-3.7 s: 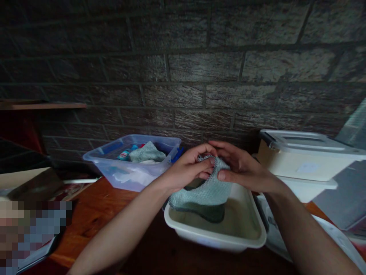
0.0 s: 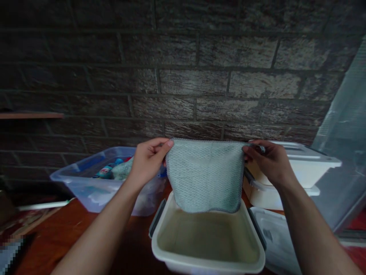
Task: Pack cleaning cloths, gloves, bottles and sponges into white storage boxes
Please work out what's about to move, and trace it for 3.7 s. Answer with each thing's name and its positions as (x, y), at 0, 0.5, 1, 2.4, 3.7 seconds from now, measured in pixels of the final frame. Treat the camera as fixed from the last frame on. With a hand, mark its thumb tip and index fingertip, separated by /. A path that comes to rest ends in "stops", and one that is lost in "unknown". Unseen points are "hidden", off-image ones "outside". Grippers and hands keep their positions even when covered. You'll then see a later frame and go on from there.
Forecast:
green cleaning cloth: (205, 175) (215, 175) (210, 173) (204, 179) (191, 197)
left hand: (174, 144)/(175, 146) (181, 149)/(183, 150) (178, 146)/(180, 148) (169, 142)/(171, 146) (184, 152)/(186, 159)
right hand: (245, 148)/(246, 148) (251, 143)/(254, 150) (250, 142)/(253, 150) (248, 142)/(249, 153) (228, 172)/(224, 156)

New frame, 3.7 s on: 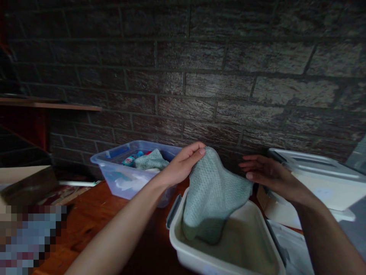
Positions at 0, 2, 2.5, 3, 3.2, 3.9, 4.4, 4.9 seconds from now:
green cleaning cloth: (212, 195) (236, 176) (235, 169) (226, 166) (223, 163) (225, 167) (227, 166) (227, 160)
left hand: (207, 151)/(207, 158) (207, 149)/(198, 136) (207, 155)/(205, 143) (197, 149)/(195, 145) (197, 147)/(195, 145) (194, 149)/(191, 149) (194, 155)/(194, 153) (196, 142)/(193, 147)
right hand: (248, 176)/(243, 160) (275, 147)/(269, 147) (277, 151)/(275, 157) (273, 159)/(272, 149) (266, 163)/(268, 147) (277, 159)/(272, 153) (276, 161)/(272, 158) (281, 150)/(279, 153)

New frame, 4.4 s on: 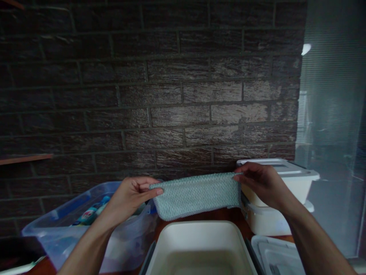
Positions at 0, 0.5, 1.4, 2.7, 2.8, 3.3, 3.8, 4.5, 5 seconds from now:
green cleaning cloth: (197, 195) (194, 189) (196, 232) (191, 232) (188, 232) (193, 227) (206, 223) stops
left hand: (162, 192)/(164, 188) (161, 178)/(160, 183) (198, 209)/(199, 204) (190, 199)/(187, 198) (190, 199)/(186, 198) (186, 195)/(185, 193) (188, 195)/(186, 191) (185, 192)/(186, 187) (184, 191)/(185, 187)
right hand: (236, 178)/(234, 175) (236, 168)/(236, 170) (210, 210)/(205, 189) (211, 198)/(210, 199) (210, 199)/(210, 203) (210, 199)/(210, 198) (213, 190)/(216, 186) (213, 185)/(209, 179) (213, 183)/(210, 186)

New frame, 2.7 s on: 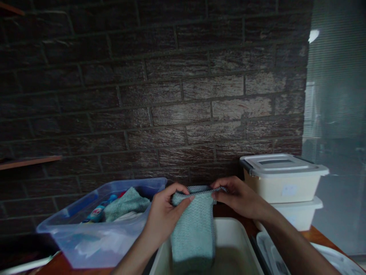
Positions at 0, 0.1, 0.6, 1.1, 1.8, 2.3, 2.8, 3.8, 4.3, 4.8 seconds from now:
green cleaning cloth: (193, 229) (191, 229) (196, 224) (208, 220) (206, 221) (206, 220) (197, 237) (198, 233) (202, 236) (204, 240)
left hand: (192, 196)/(189, 196) (193, 197)/(188, 196) (188, 193)/(187, 191) (190, 192)/(188, 189) (186, 190)/(188, 185) (186, 189)/(187, 184) (197, 202)/(199, 196) (190, 200)/(190, 195) (189, 201)/(189, 197) (191, 203)/(191, 197)
right hand: (213, 195)/(212, 197) (213, 196)/(212, 200) (212, 196)/(212, 195) (215, 188)/(218, 183) (214, 182)/(210, 176) (214, 180)/(212, 183) (206, 212)/(200, 194) (218, 219)/(216, 204) (218, 201)/(221, 205) (218, 204)/(217, 210)

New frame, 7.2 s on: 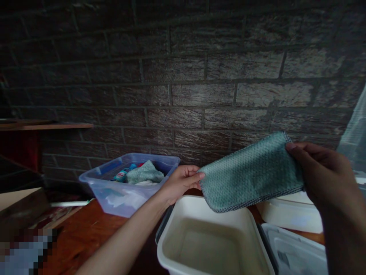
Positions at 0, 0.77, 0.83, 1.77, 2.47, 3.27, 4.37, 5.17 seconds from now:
green cleaning cloth: (252, 174) (248, 173) (248, 173) (241, 173) (244, 170) (222, 209) (225, 202) (224, 193)
left hand: (206, 175)/(206, 179) (201, 170)/(202, 174) (201, 171)/(202, 172) (196, 165)/(205, 170) (209, 181)/(213, 181) (204, 174)/(208, 201) (186, 213)/(194, 201) (183, 185)/(175, 198)

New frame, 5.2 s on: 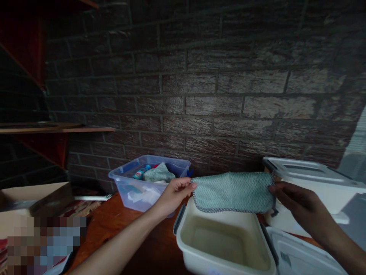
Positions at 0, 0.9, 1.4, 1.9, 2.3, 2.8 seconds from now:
green cleaning cloth: (233, 192) (241, 195) (242, 195) (243, 193) (239, 192) (236, 195)
left hand: (199, 184)/(192, 194) (201, 186)/(200, 195) (201, 184)/(204, 186) (201, 183)/(202, 184) (200, 177)/(206, 178) (205, 191)/(208, 192)
right hand: (272, 191)/(272, 195) (275, 191)/(274, 195) (278, 190)/(279, 195) (283, 186)/(285, 195) (277, 181)/(275, 184) (270, 182)/(269, 184)

